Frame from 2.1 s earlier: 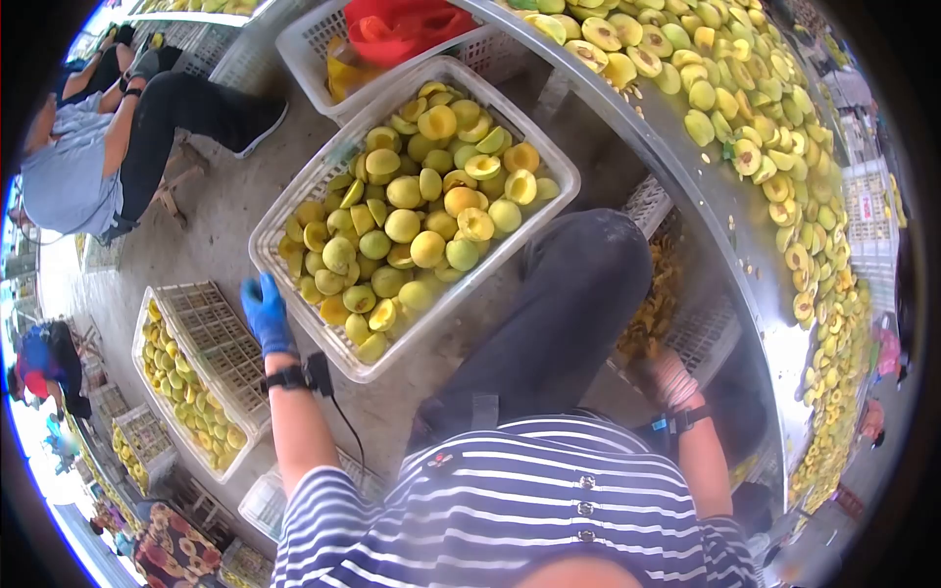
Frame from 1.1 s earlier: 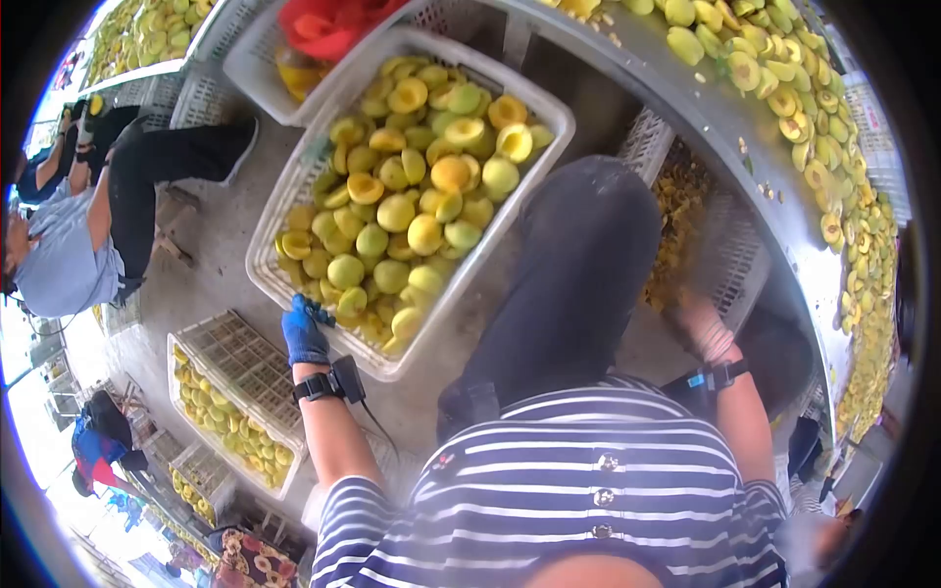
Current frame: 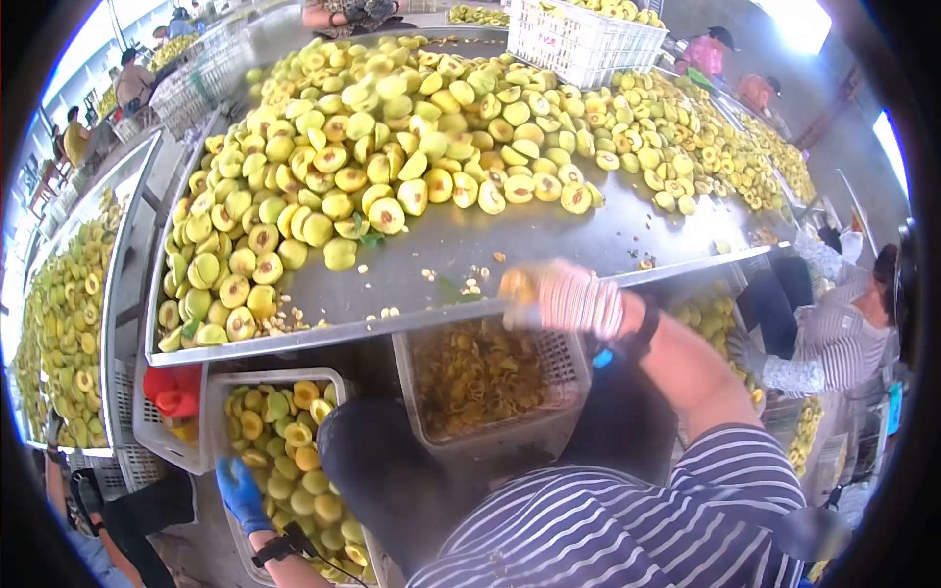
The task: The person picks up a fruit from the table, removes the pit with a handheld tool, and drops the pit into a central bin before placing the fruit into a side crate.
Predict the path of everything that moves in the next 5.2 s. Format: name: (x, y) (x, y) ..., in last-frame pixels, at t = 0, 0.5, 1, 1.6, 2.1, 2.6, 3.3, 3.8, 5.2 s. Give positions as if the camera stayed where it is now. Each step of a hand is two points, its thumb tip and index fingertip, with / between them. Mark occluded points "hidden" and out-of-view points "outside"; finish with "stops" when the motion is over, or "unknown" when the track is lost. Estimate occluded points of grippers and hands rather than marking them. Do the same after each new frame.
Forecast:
pitting tool with wooden handle: (515, 285) (451, 113) (422, 168) (538, 261) (532, 303) (490, 318) (547, 342) (553, 341) hidden
yellow-green peach half: hidden (435, 275) (435, 275) (435, 275) (437, 300) (456, 312) (480, 320) hidden hidden
yellow-green peach half: hidden hidden hidden hidden hidden hidden (512, 288) (512, 288) (490, 305)
left hand: (238, 462)/(222, 456) (269, 183)/(250, 180) (349, 199)/(334, 182) (383, 218)/(377, 194) (500, 290)/(495, 261) (470, 264)/(506, 273) (511, 272)/(536, 295) (275, 448)/(267, 451) (502, 296)/(486, 287)
right hand: (509, 320)/(510, 294) (444, 129)/(455, 122) (419, 186)/(415, 174) (537, 287)/(539, 276) (525, 331)/(522, 310) (495, 342)/(492, 324) (553, 379)/(549, 368) (562, 377)/(557, 356) (519, 321)/(504, 300)

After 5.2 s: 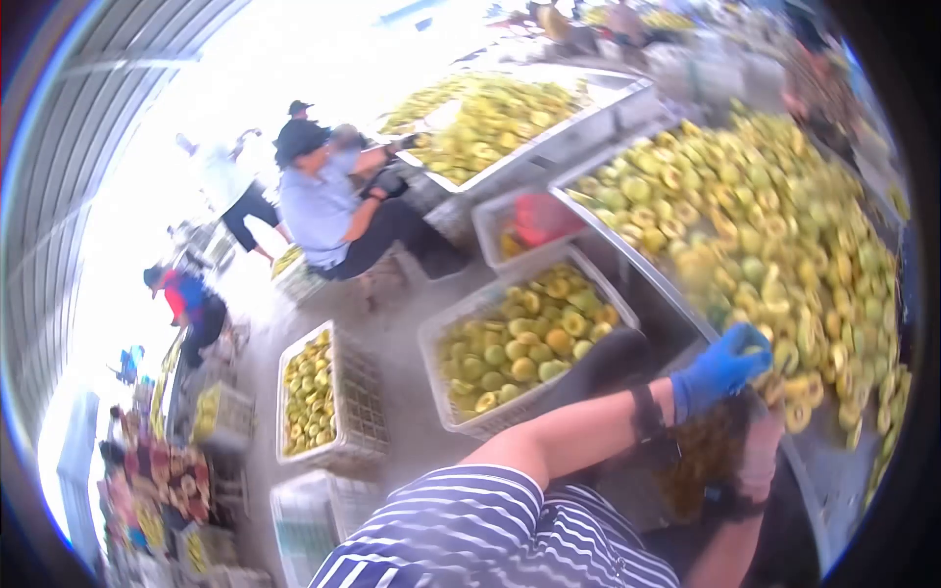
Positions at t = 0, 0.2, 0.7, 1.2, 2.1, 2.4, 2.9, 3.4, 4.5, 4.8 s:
yellow-green peach half: (754, 357) (755, 356) (758, 352) (774, 366) (772, 377) (772, 375) (770, 368) (765, 378) (754, 385) (755, 384)
left hand: (764, 360)/(762, 350) (758, 357)/(765, 345) (771, 323)/(781, 335) (786, 344)/(793, 357) (788, 354)/(787, 368) (786, 357)/(787, 362) (780, 354)/(785, 360) (782, 361)/(778, 370) (778, 370)/(771, 383) (777, 370)/(769, 385)
right hand: (755, 385)/(761, 371) (736, 406)/(729, 386) (737, 411)/(741, 394) (742, 398)/(751, 388) (728, 396)/(725, 409) (720, 393)/(722, 397) (719, 400)/(722, 390) (716, 400)/(717, 407) (705, 407)/(705, 405) (706, 396)/(706, 397)

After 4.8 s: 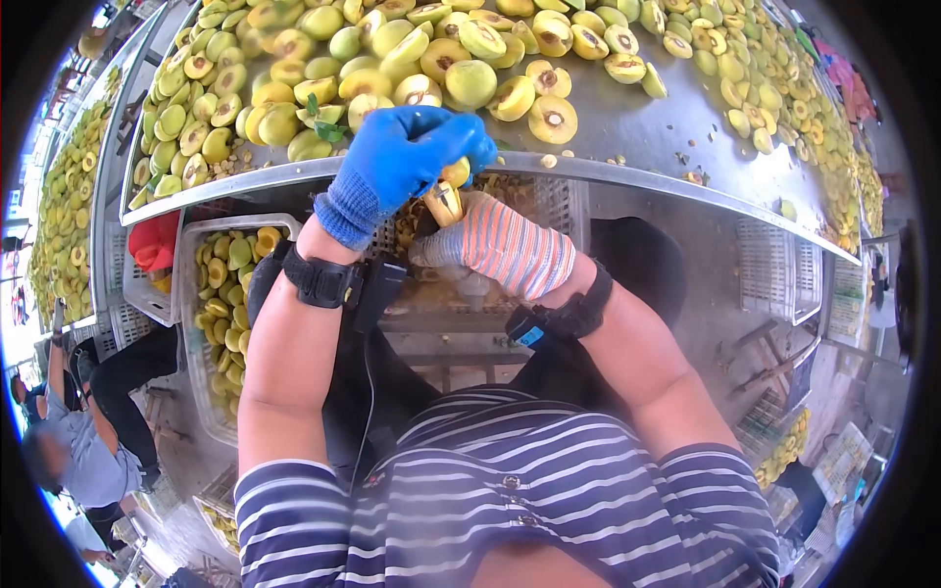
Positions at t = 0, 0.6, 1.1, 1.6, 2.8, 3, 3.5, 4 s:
pitting tool with wooden handle: (443, 201) (445, 216) (478, 267) hidden (471, 239) (454, 193) (453, 180) (435, 188)
yellow-green peach half: (454, 172) (450, 177) (169, 333) hidden hidden hidden hidden hidden
yellow-green peach half: hidden hidden hidden hidden (219, 145) (337, 165) (424, 151) (403, 161)
left hand: (471, 123)/(479, 146) (448, 119)/(483, 146) (161, 330)/(159, 285) (276, 431)/(266, 417) (229, 171)/(233, 122) (334, 228)/(356, 78) (386, 87)/(451, 106) (384, 101)/(433, 119)
right hand: (402, 255)/(408, 248) (429, 271)/(451, 273) (483, 301)/(478, 268) (498, 311)/(480, 299) (458, 292)/(461, 253) (422, 246)/(427, 187) (446, 213)/(458, 175) (432, 223)/(435, 188)

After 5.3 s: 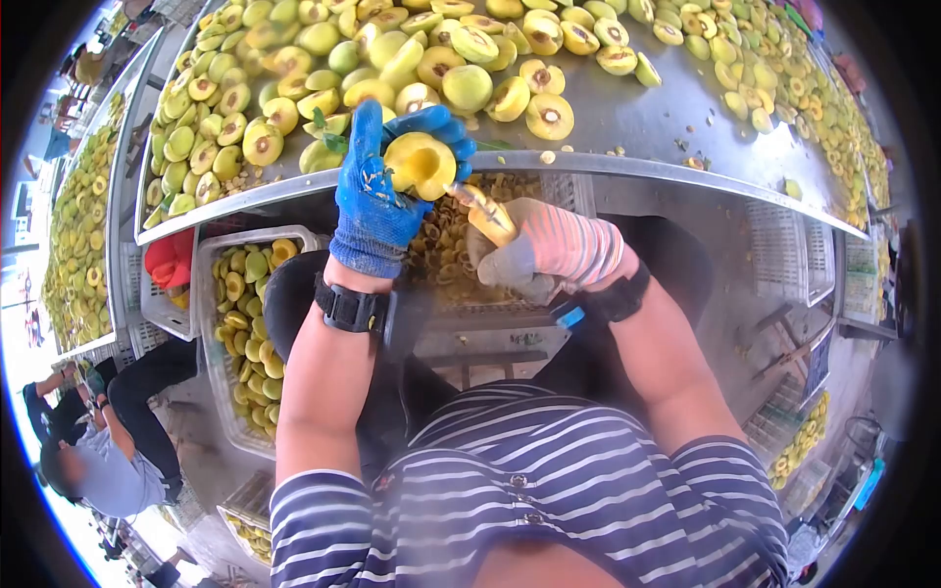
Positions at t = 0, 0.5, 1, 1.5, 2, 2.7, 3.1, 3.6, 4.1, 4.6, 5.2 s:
pitting tool with wooden handle: (485, 215) (455, 240) (464, 241) (458, 198) (450, 199) (432, 198) (434, 194) (445, 227) (491, 246) (474, 197) (447, 194)
yellow-green peach half: (419, 165) (442, 209) hidden hidden hidden hidden hidden hidden hidden hidden hidden
yellow-green peach half: (262, 143) (262, 143) (262, 143) (273, 131) (411, 190) (403, 167) (411, 154) (448, 192) hidden hidden hidden
yellow-green peach half: (321, 157) (321, 157) (321, 157) (321, 157) (321, 157) (321, 157) (321, 157) (321, 157) (321, 157) (314, 159) (417, 174)
left hand: (364, 108)/(440, 115) (424, 183)/(460, 171) (212, 314)/(217, 314) (288, 131)/(272, 121) (411, 165)/(417, 124) (362, 119)/(416, 122) (382, 118)/(419, 113) (446, 140)/(484, 164) (228, 300)/(229, 298) (328, 144)/(301, 140) (420, 144)/(444, 136)
right hand: (483, 280)/(487, 275) (451, 255)/(449, 235) (465, 273)/(482, 237) (448, 234)/(459, 203) (433, 234)/(438, 209) (425, 228)/(419, 215) (406, 234)/(406, 227) (438, 280)/(434, 275) (503, 269)/(507, 247) (478, 227)/(485, 204) (450, 219)/(451, 205)

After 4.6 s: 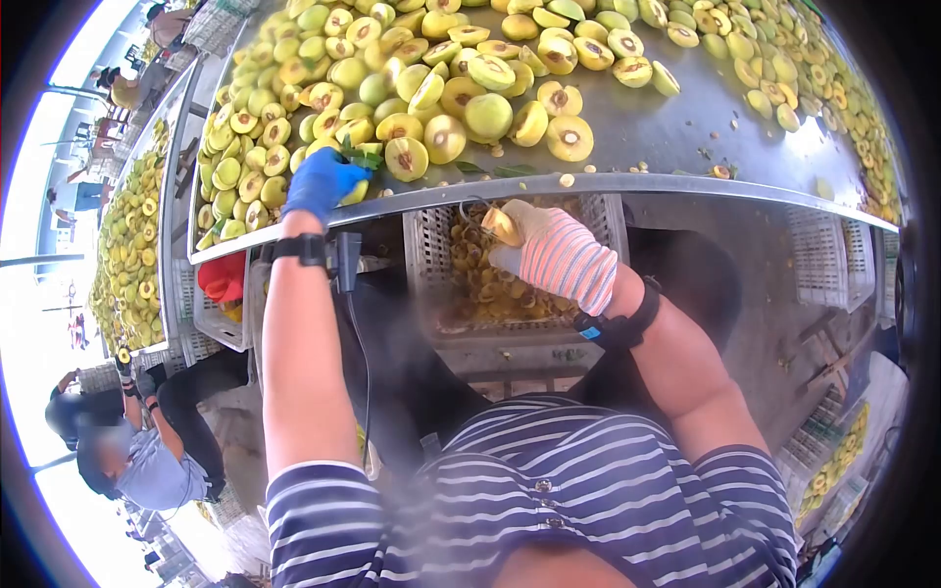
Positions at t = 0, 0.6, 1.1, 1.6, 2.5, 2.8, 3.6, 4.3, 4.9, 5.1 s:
pitting tool with wooden handle: (497, 223) (469, 223) (464, 248) (502, 246) (514, 180) (543, 173) (588, 157) (479, 220) stops
yellow-green peach half: (353, 190) (437, 210) (441, 219) (473, 198) hidden hidden hidden hidden hidden hidden
yellow-green peach half: (322, 159) (322, 159) (322, 159) (322, 159) (375, 160) (489, 191) (534, 167) (453, 196) (439, 195) (444, 195)
left hand: (365, 176)/(340, 171) (434, 183)/(459, 171) (409, 170)/(461, 180) (426, 141)/(493, 160) (388, 166)/(378, 132) (459, 207)/(453, 162) (474, 196)/(485, 176) (446, 178)/(449, 155) stops
right hand: (500, 251)/(509, 229) (471, 246)/(474, 233) (456, 297)/(463, 292) (497, 299)/(503, 296) (490, 221)/(498, 193) (506, 210)/(492, 177) (539, 191)/(542, 173) (472, 245)/(482, 221) (459, 244)/(467, 224) (467, 244)/(475, 221)

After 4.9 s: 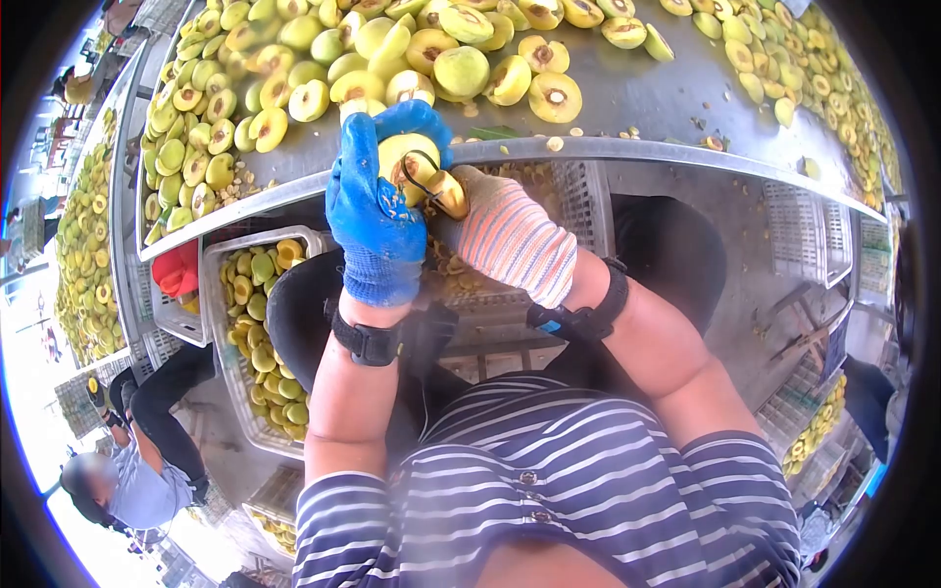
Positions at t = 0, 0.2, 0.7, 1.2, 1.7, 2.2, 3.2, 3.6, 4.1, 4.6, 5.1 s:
pitting tool with wooden handle: (444, 190) (447, 189) (445, 193) (444, 219) (493, 252) (489, 199) (452, 184) (434, 208) (444, 221) (437, 217) (429, 241)
yellow-green peach half: (407, 163) (414, 163) (410, 167) (428, 175) (320, 222) hidden hidden hidden hidden hidden hidden
yellow-green peach half: (360, 110) (360, 110) (360, 110) (360, 110) (360, 110) (370, 109) (414, 167) (412, 166) (437, 177) (408, 184) (423, 206)
left hand: (408, 139)/(418, 118) (413, 140)/(421, 118) (412, 139)/(419, 124) (395, 125)/(449, 132) (250, 190)/(320, 164) (382, 104)/(350, 86) (412, 153)/(418, 112) (381, 130)/(415, 125) (413, 136)/(431, 132) (387, 128)/(440, 137) (414, 165)/(451, 174)
right hand: (431, 219)/(438, 195) (440, 219)/(448, 192) (444, 221)/(448, 196) (429, 276)/(426, 264) (512, 273)/(508, 257) (492, 232)/(496, 204) (453, 215)/(462, 185) (422, 255)/(413, 245) (417, 274)/(416, 259) (423, 283)/(415, 268) (418, 291)/(419, 278)

